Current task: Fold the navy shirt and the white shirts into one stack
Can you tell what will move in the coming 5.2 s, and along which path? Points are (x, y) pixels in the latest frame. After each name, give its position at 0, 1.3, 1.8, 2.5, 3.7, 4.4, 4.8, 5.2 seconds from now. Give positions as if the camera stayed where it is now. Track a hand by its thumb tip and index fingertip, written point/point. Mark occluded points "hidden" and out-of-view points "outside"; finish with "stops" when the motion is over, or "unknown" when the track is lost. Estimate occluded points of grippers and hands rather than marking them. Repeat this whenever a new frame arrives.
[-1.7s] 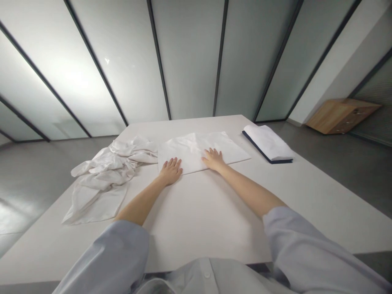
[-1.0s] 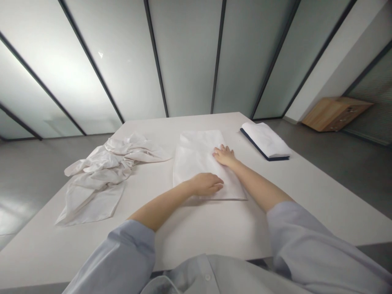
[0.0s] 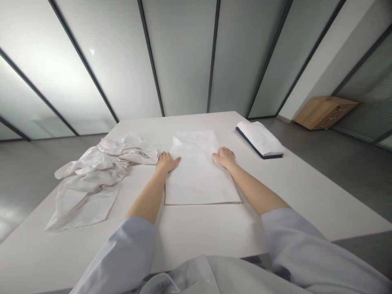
white shirt: (198, 167) (196, 171) (197, 171) (196, 127) (192, 152) (192, 153) (192, 156) (192, 158)
left hand: (179, 159)/(170, 154) (177, 161)/(178, 151) (178, 160)/(179, 152) (171, 117)/(173, 110) (175, 167)/(174, 160) (170, 158)/(170, 158) (168, 154)/(168, 161) (171, 157)/(166, 146)
right hand: (214, 154)/(217, 152) (217, 157)/(211, 150) (219, 157)/(212, 147) (221, 112)/(217, 108) (217, 153)/(214, 152) (215, 155)/(214, 156) (216, 153)/(217, 159) (217, 155)/(217, 144)

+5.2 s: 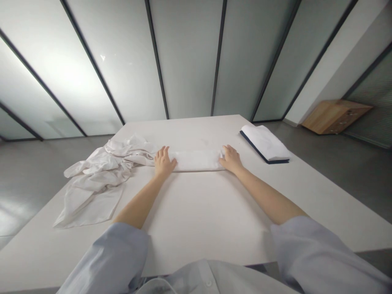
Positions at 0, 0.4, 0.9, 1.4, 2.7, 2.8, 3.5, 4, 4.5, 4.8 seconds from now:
white shirt: (195, 161) (196, 162) (195, 162) (196, 162) (216, 159) (227, 157) (267, 130) (261, 137) (268, 139) (268, 139)
left hand: (174, 159)/(170, 148) (196, 157)/(194, 153) (187, 159)/(180, 153) (174, 158)/(170, 151) (171, 157)/(168, 153) (171, 157)/(169, 153) (169, 160)/(167, 154) (169, 161)/(166, 154) (174, 163)/(174, 160) (176, 163)/(176, 160)
right hand: (220, 158)/(221, 147) (199, 155)/(197, 153) (203, 155)/(207, 154) (209, 156)/(214, 153) (217, 150)/(224, 151) (229, 148)/(234, 149) (272, 121)/(277, 123) (265, 135)/(273, 132) (238, 136)/(240, 130) (206, 162)/(205, 158)

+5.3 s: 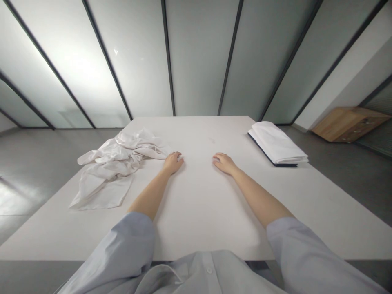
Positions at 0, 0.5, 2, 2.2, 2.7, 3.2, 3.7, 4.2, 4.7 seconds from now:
white shirt: (129, 148) (129, 148) (185, 153) (185, 154) (193, 155) (211, 155) (206, 160) (204, 158) (203, 161)
left hand: (181, 160)/(181, 155) (178, 161)/(181, 154) (203, 158)/(203, 157) (197, 162)/(192, 158) (210, 177)/(207, 169) (202, 155)/(195, 154) (195, 156)/(190, 154) (186, 174)/(182, 169) (190, 161)/(187, 163)
right hand: (213, 162)/(212, 158) (214, 162)/(212, 159) (230, 149)/(227, 144) (217, 154)/(215, 150) (222, 158)/(225, 155) (220, 170)/(225, 173) (207, 167)/(204, 165) (217, 162)/(218, 155) (217, 159)/(218, 153)

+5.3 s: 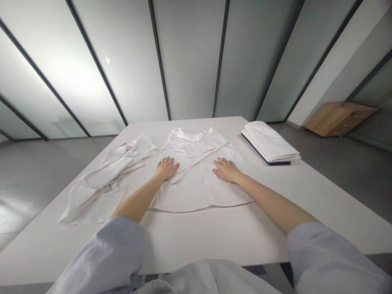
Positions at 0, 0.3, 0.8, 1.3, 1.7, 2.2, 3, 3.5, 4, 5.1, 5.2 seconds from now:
white shirt: (197, 170) (198, 182) (199, 186) (198, 202) (196, 201) (197, 201) (197, 198) (193, 198) (197, 198) (199, 194) (199, 194)
left hand: (177, 165)/(173, 161) (174, 160)/(167, 165) (182, 161)/(176, 157) (178, 161)/(173, 158) (180, 160)/(179, 158) (181, 160)/(179, 158) (191, 161)/(190, 161) (124, 144)/(116, 138) (177, 161)/(177, 160) (180, 163)/(170, 155) (179, 161)/(170, 153)
right hand: (213, 170)/(213, 163) (213, 168)/(215, 166) (210, 160)/(212, 154) (206, 159)/(206, 152) (195, 150)/(195, 152) (199, 153)/(199, 148) (203, 161)/(200, 162) (192, 187)/(187, 172) unknown

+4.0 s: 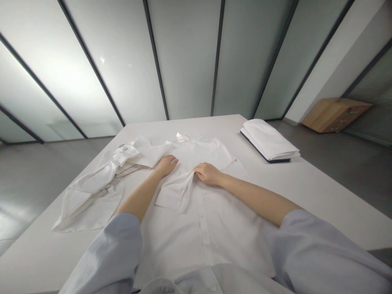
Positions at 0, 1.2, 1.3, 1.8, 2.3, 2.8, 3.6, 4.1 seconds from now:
left hand: (177, 161)/(177, 160) (180, 164)/(170, 156) (179, 161)/(169, 153) (181, 157)/(178, 154) (188, 164)/(185, 160) (188, 157)/(183, 153) (193, 163)/(188, 162) (187, 157)/(183, 155)

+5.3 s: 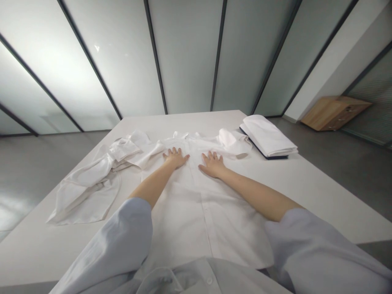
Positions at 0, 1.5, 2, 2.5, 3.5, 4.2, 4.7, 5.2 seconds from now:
white shirt: (198, 189) (196, 179) (197, 179) (195, 180) (196, 182) (195, 179) (194, 179) (193, 175)
left hand: (189, 156)/(179, 150) (179, 156)/(177, 156) (178, 156)/(177, 155) (178, 157)/(177, 156) (182, 154)/(181, 153) (175, 154)/(176, 151) (148, 166)/(154, 162) (152, 174)/(154, 178)
right hand: (198, 167)/(202, 155) (218, 144)/(216, 143) (236, 148)/(239, 142) (236, 145)/(234, 141) (207, 139)/(204, 139) (208, 151)/(205, 147) (209, 151)/(208, 155) (207, 154)/(208, 149)

